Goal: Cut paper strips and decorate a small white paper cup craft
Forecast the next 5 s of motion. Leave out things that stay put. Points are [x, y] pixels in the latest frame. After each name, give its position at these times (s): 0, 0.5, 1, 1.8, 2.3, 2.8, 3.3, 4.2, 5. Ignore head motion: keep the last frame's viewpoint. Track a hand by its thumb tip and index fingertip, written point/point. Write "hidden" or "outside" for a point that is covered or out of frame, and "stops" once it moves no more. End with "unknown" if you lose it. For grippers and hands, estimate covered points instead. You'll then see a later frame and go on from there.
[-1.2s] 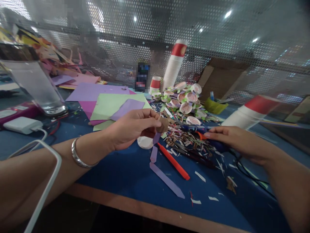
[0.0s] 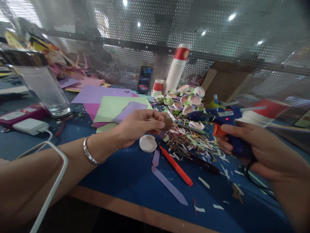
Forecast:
brown cardboard disc with purple paper tab: [167, 124] [171, 128] [171, 128] [158, 120] [163, 126] [166, 129] stops
blue hot glue gun: [227, 121] [223, 123] [226, 122] [236, 119] [220, 125] [220, 128] [218, 130] stops
left hand: [167, 125]/[162, 126] [169, 128]/[166, 129] [172, 130]/[166, 129] [156, 120]/[156, 120] [161, 129]/[161, 126] [164, 133]/[164, 129] [166, 133]/[165, 130] stops
right hand: [215, 126]/[225, 139] [210, 127]/[221, 140] [213, 129]/[221, 140] [222, 123]/[224, 137] [208, 134]/[220, 151] [201, 137]/[219, 159] [199, 138]/[216, 160] [197, 137]/[216, 153] [197, 138]/[217, 159]

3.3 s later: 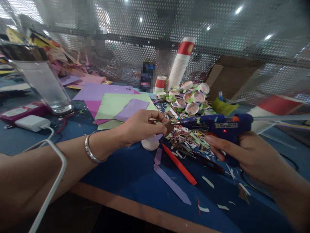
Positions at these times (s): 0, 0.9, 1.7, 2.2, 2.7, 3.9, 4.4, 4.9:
blue hot glue gun: [225, 127] [225, 129] [224, 129] [230, 122] [230, 122] [222, 123] [222, 125] [227, 126]
right hand: [204, 136]/[222, 159] [202, 135]/[222, 152] [202, 135]/[223, 158] [208, 128]/[226, 148] [212, 127]/[226, 138] [209, 128]/[208, 132] [208, 131]/[219, 141] [215, 130]/[214, 139]

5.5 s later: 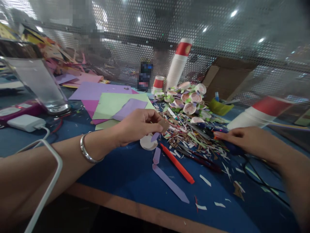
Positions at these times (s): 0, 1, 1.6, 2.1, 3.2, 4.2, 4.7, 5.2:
brown cardboard disc with purple paper tab: [164, 126] [156, 110] [162, 119] [166, 134] [167, 132] [167, 132] [169, 131] [172, 132]
blue hot glue gun: [220, 134] [223, 143] stops
short purple paper strip: [157, 155] hidden [173, 130] [173, 124] [175, 120] [173, 116] stops
left hand: [164, 129]/[161, 127] [157, 109]/[153, 110] [165, 121]/[159, 120] [174, 137]/[166, 132] [176, 130]/[166, 133] [181, 127]/[168, 129] [179, 126]/[168, 130] [174, 127]/[173, 131]
right hand: [211, 134]/[235, 146] [158, 155]/[152, 158] [169, 132]/[176, 133] [173, 126]/[180, 125] [172, 121]/[180, 122] [165, 125]/[173, 128] [169, 127]/[173, 125] [169, 125]/[173, 125]

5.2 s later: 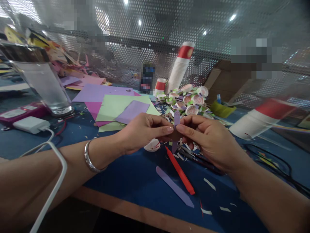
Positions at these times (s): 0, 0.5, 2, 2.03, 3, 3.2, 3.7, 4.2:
brown cardboard disc with purple paper tab: [176, 135] [177, 134] [176, 112] [175, 111] [170, 121] [173, 120] [175, 124] [172, 122]
short purple paper strip: [177, 118] [176, 117] [168, 97] [166, 96] [162, 107] [165, 110] [164, 108] [163, 107]
left hand: [178, 130]/[177, 133] [177, 130]/[174, 133] [171, 108]/[166, 111] [169, 107]/[165, 109] [166, 123]/[164, 117] [170, 123]/[167, 121] [178, 126]/[174, 118] [174, 118]/[172, 115]
right hand: [173, 128]/[176, 128] [172, 127]/[176, 127] [161, 145]/[165, 140] [162, 143]/[167, 139] [190, 115]/[188, 113] [182, 121]/[179, 122] [175, 128]/[178, 126] [182, 124]/[181, 124]

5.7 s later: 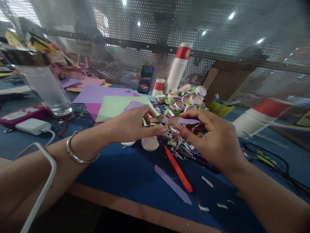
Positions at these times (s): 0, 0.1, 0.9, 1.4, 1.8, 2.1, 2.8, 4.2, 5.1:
brown cardboard disc with purple paper tab: [173, 121] [175, 119] [167, 126] [162, 133] [161, 131] [157, 123] [151, 109] [150, 111] hidden
short purple paper strip: [188, 121] [190, 120] [182, 125] [175, 132] [172, 132] [168, 126] hidden hidden hidden
white paper cup base: [150, 144] [150, 143] [159, 134] [161, 129] [162, 129] [157, 122] [147, 106] [145, 109] [153, 129]
white paper cup base: [128, 143] [128, 143] [128, 143] [128, 143] [128, 143] [128, 143] [127, 138] [141, 137] [162, 131]
left hand: [166, 131]/[154, 117] [162, 145]/[152, 127] [157, 142]/[159, 124] [160, 142]/[163, 125] [161, 141]/[165, 124] [159, 133]/[160, 121] [153, 116]/[150, 106] [152, 119]/[151, 107] [160, 143]/[164, 129]
right hand: [177, 125]/[181, 117] [178, 124]/[182, 117] [173, 130]/[173, 121] [168, 134]/[167, 124] [173, 128]/[171, 123] [178, 125]/[177, 121] [136, 144]/[135, 146] [145, 142]/[144, 132] [166, 138]/[162, 125]

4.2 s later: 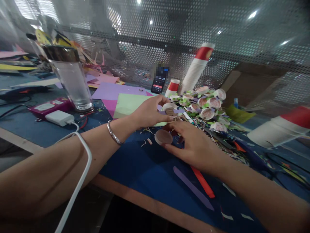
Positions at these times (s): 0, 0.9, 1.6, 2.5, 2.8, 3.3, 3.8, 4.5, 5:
white paper cup base: [169, 109] [179, 130] [184, 133] [185, 137] [185, 138] [185, 138] hidden hidden hidden
white paper cup base: [163, 137] [189, 133] [192, 134] [193, 138] [194, 139] [194, 140] [189, 136] [189, 131] [187, 132]
left hand: [172, 119]/[170, 107] [183, 144]/[186, 131] [191, 148]/[191, 130] [188, 150]/[191, 135] [188, 152]/[191, 139] [191, 150]/[196, 140] [192, 147]/[193, 130] [193, 137]/[190, 121] [192, 137]/[190, 123]
right hand: [165, 143]/[163, 132] [189, 140]/[185, 127] [189, 141]/[187, 126] [194, 147]/[188, 130] [195, 148]/[187, 130] [194, 149]/[187, 134] [193, 144]/[187, 128] [193, 139]/[193, 124] [191, 143]/[190, 124]

